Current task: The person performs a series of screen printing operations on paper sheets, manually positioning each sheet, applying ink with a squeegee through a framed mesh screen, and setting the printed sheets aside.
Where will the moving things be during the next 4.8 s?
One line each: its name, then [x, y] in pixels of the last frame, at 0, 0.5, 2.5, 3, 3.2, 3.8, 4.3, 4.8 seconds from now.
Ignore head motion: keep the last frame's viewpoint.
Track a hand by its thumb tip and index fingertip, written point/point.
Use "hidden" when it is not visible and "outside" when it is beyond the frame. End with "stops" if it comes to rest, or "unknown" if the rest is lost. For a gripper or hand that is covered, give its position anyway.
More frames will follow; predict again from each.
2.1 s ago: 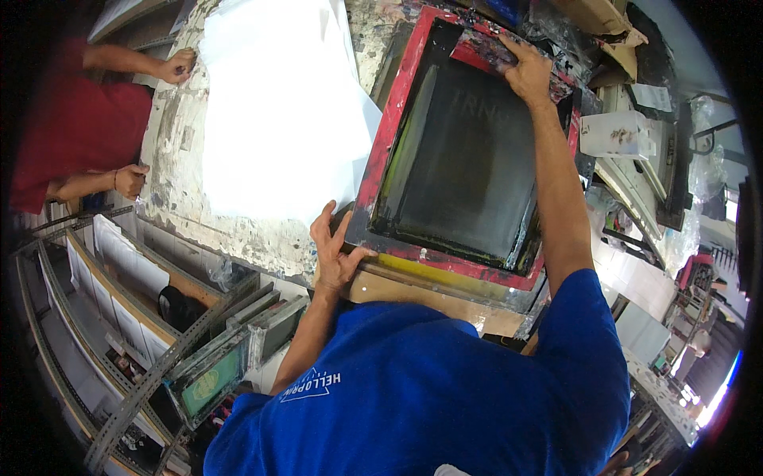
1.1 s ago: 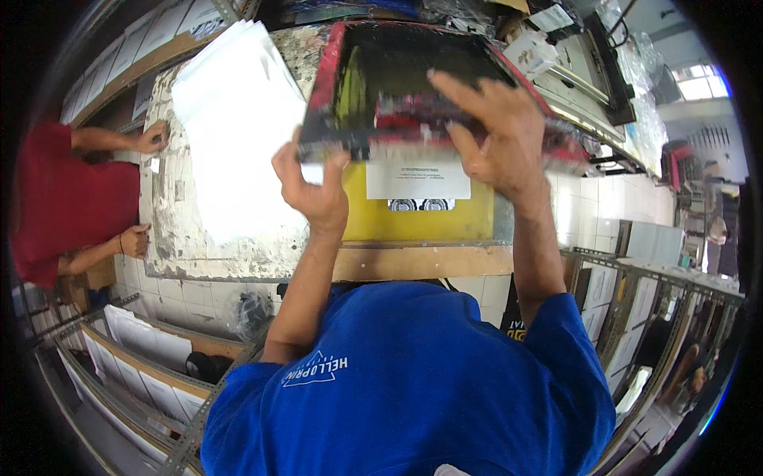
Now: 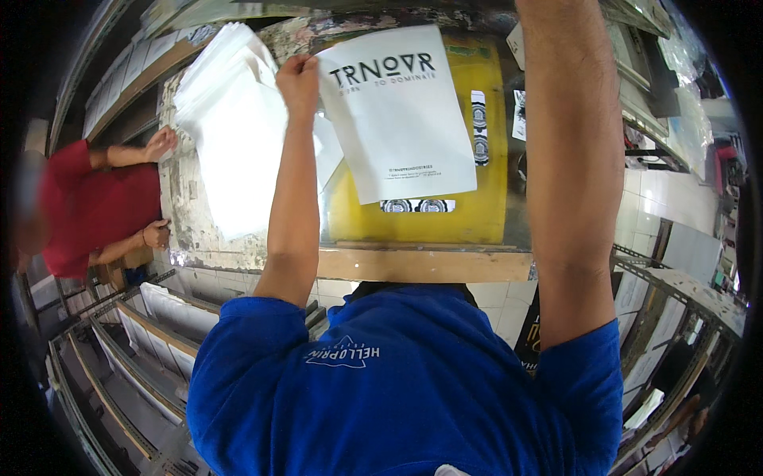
red-framed mesh printing screen: [441, 6] outside hidden [392, 13] [408, 85] [419, 112] [417, 117] [422, 120]
ink-stained red squeegee: hidden hidden hidden hidden [373, 132] [422, 160] [416, 44] [424, 14]
white sheet with TRNOVR print: [396, 117] [253, 179] [132, 298] hidden hidden hidden hidden hidden
white sheet with TRNOVR print: hidden hidden [417, 126] [401, 132] stops
left hand: [316, 59]/[315, 60] [194, 207]/[194, 207] [407, 172]/[392, 134] [372, 156]/[317, 112] [327, 194]/[268, 148] [358, 225]/[331, 196] [361, 231]/[330, 201] [363, 233]/[330, 202]
right hand: outside outside outside outside [413, 139]/[374, 101] [422, 169]/[399, 136] [413, 52]/[391, 24] [415, 18]/outside

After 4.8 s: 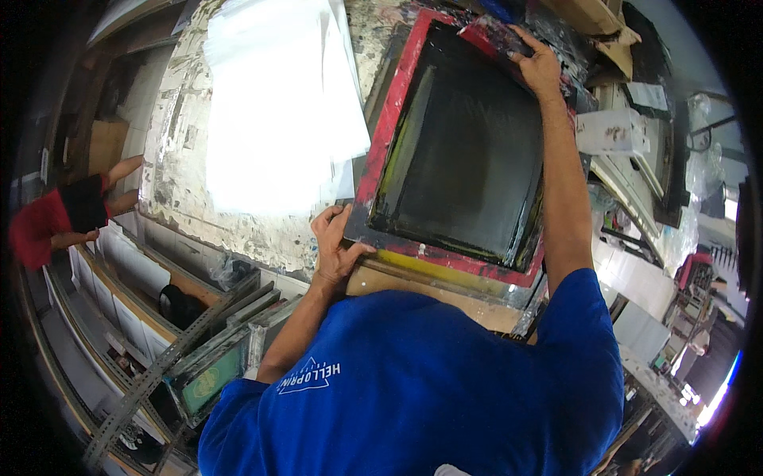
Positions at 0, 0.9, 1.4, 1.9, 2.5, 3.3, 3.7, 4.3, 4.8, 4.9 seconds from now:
red-framed mesh printing screen: [467, 155] [471, 53] [523, 51] [574, 53] [518, 25] [550, 85] [536, 70] [532, 71] [528, 78] [531, 82]
ink-stained red squeegee: [519, 57] hidden hidden hidden [675, 70] [656, 129] [656, 132] [650, 130] [646, 143] [647, 143]
white sheet with TRNOVR print: [476, 178] [476, 178] [462, 160] [448, 148] [270, 136] [232, 458] stops
left hand: [376, 250]/[351, 208] [387, 55]/[367, 33] [440, 69]/[435, 61] [364, 62]/[363, 61] [152, 148]/[146, 146] outside outside outside outside outside
right hand: [508, 56]/[509, 29] [652, 156]/[653, 64] unknown

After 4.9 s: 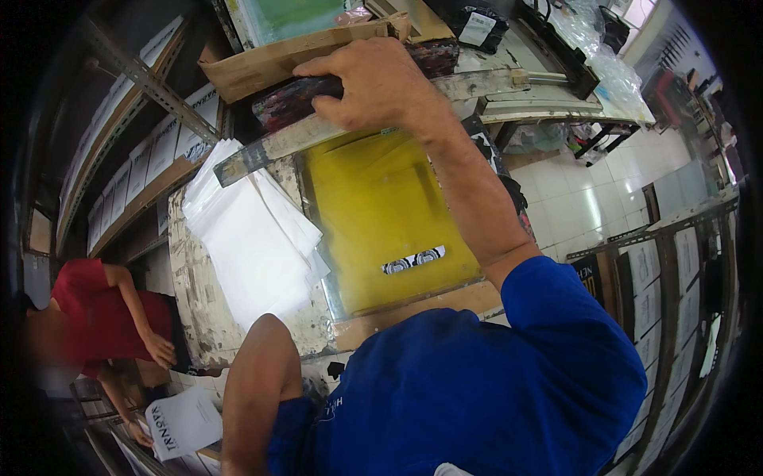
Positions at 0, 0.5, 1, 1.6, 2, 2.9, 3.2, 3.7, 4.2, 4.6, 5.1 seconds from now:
red-framed mesh printing screen: [370, 117] [369, 122] [368, 132] [378, 175] [387, 182] [379, 188] [377, 190] [389, 193] [392, 193] [391, 189] [382, 191]
ink-stained red squeegee: [355, 86] [354, 90] [355, 104] [398, 223] [381, 154] [358, 110] [358, 105] [354, 110] stops
black rag: [514, 193] [514, 193] [514, 193] [514, 193] [514, 193] hidden hidden hidden [510, 207] [508, 225] [509, 236]
left hand: outside outside outside [349, 281]/[308, 261] [362, 294]/[328, 277] [377, 300]/[335, 284] [376, 302]/[334, 285] [362, 298]/[328, 284] [356, 288]/[321, 273] [361, 286]/[326, 271] [361, 292]/[319, 287]
right hand: [326, 103]/[306, 73] [327, 110]/[308, 80] [328, 125]/[308, 92] [392, 241]/[368, 219] [377, 164]/[362, 151] [350, 113]/[337, 103] [356, 112]/[334, 98] [409, 119]/[398, 95] [518, 207]/[512, 190] [508, 215]/[499, 200] [520, 218]/[521, 198]

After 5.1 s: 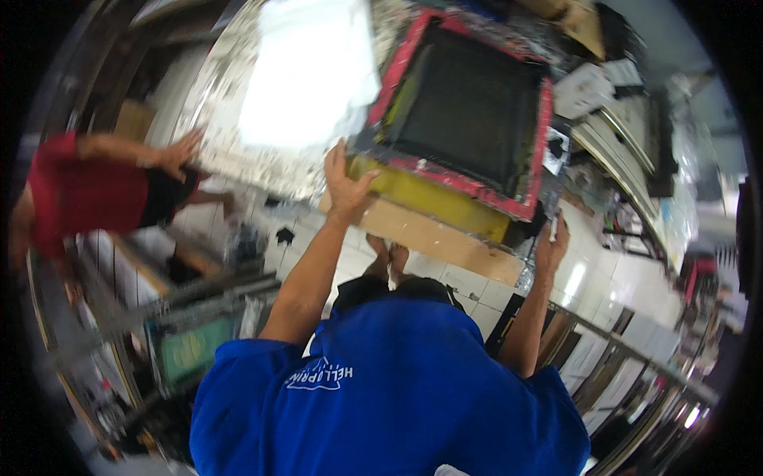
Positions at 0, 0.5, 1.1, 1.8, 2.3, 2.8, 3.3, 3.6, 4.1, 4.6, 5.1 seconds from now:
white plastic solvent bottle: hidden hidden hidden [361, 174] [346, 203] [330, 297] [303, 284] [322, 262] [402, 202] [533, 85] [538, 72]
small white bottle cap: hidden hidden hidden [357, 168] [350, 209] [329, 295] [296, 257] [288, 246] [281, 147] [279, 167] [280, 172]
left hand: [377, 172]/[345, 140] [363, 316]/[346, 309] [365, 328]/[349, 330] [345, 287]/[343, 286] [354, 325]/[349, 323] [327, 309]/[302, 278] [285, 305]/[269, 246] [294, 252]/[300, 238] [288, 151]/[276, 136] [285, 162]/[275, 156] [286, 171]/[276, 165]
right hand: [546, 224]/[558, 210] [520, 183]/[533, 163] [373, 283]/[368, 274] [362, 177]/[370, 171] [354, 217]/[358, 209] [344, 299]/[339, 288] [314, 297]/[321, 254] [328, 276]/[345, 229] [397, 224]/[429, 170] [525, 87]/[554, 59] [525, 72]/[537, 46]

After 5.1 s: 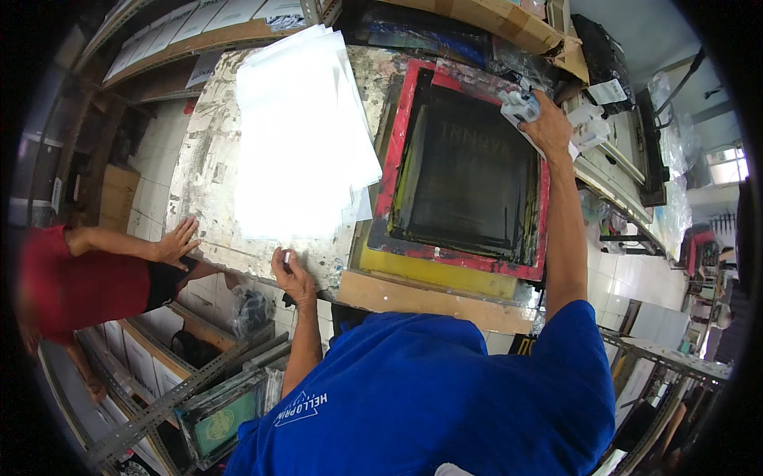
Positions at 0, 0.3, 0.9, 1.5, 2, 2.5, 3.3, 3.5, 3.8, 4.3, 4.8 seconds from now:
white plastic solvent bottle: [536, 121] [534, 121] [537, 121] [536, 117] [537, 113] [388, 248] [305, 354] [321, 329] [332, 277] [349, 236] hidden
small white bottle cap: [286, 256] [287, 258] [288, 259] [288, 258] [290, 256] [264, 254] [286, 360] [316, 333] [333, 289] hidden hidden
left hand: [292, 254]/[280, 248] [292, 255]/[279, 249] [294, 256]/[280, 250] [294, 255]/[280, 249] [296, 253]/[282, 247] [265, 260]/[246, 249] [291, 362]/[283, 351] [311, 363]/[289, 352] [376, 390]/[365, 385] [377, 395]/[371, 389] [365, 386]/[359, 383]
right hand: [524, 122]/[534, 92] [524, 117]/[526, 89] [529, 114]/[524, 89] [527, 110]/[520, 86] [531, 109]/[553, 82] [388, 270]/[398, 201] [317, 362]/[304, 336] [326, 336]/[319, 317] [343, 286]/[334, 274] [340, 241]/[357, 227] [356, 267]/[364, 250]

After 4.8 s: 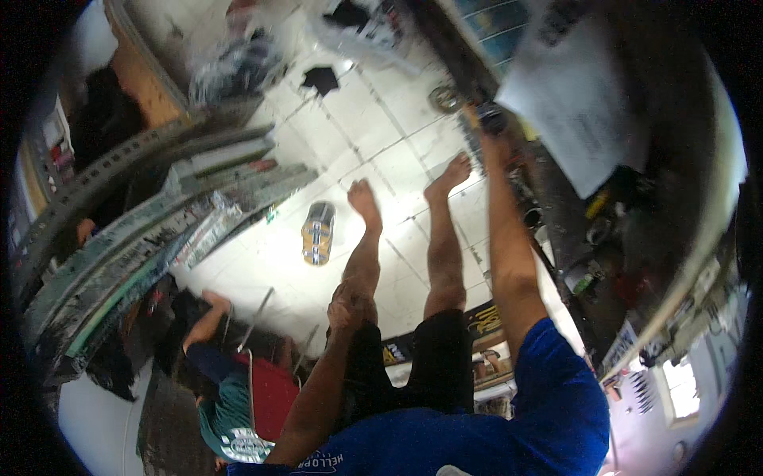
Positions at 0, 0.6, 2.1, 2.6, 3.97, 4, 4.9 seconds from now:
red-framed mesh printing screen: [724, 260] [724, 260] [705, 224] stops
left hand: [363, 292]/[351, 278] [603, 294]/[633, 249] [677, 234]/[703, 189] [684, 282]/[691, 199] stops
right hand: [475, 122]/[502, 113] [532, 340]/[559, 321] [666, 357]/[675, 367] unknown

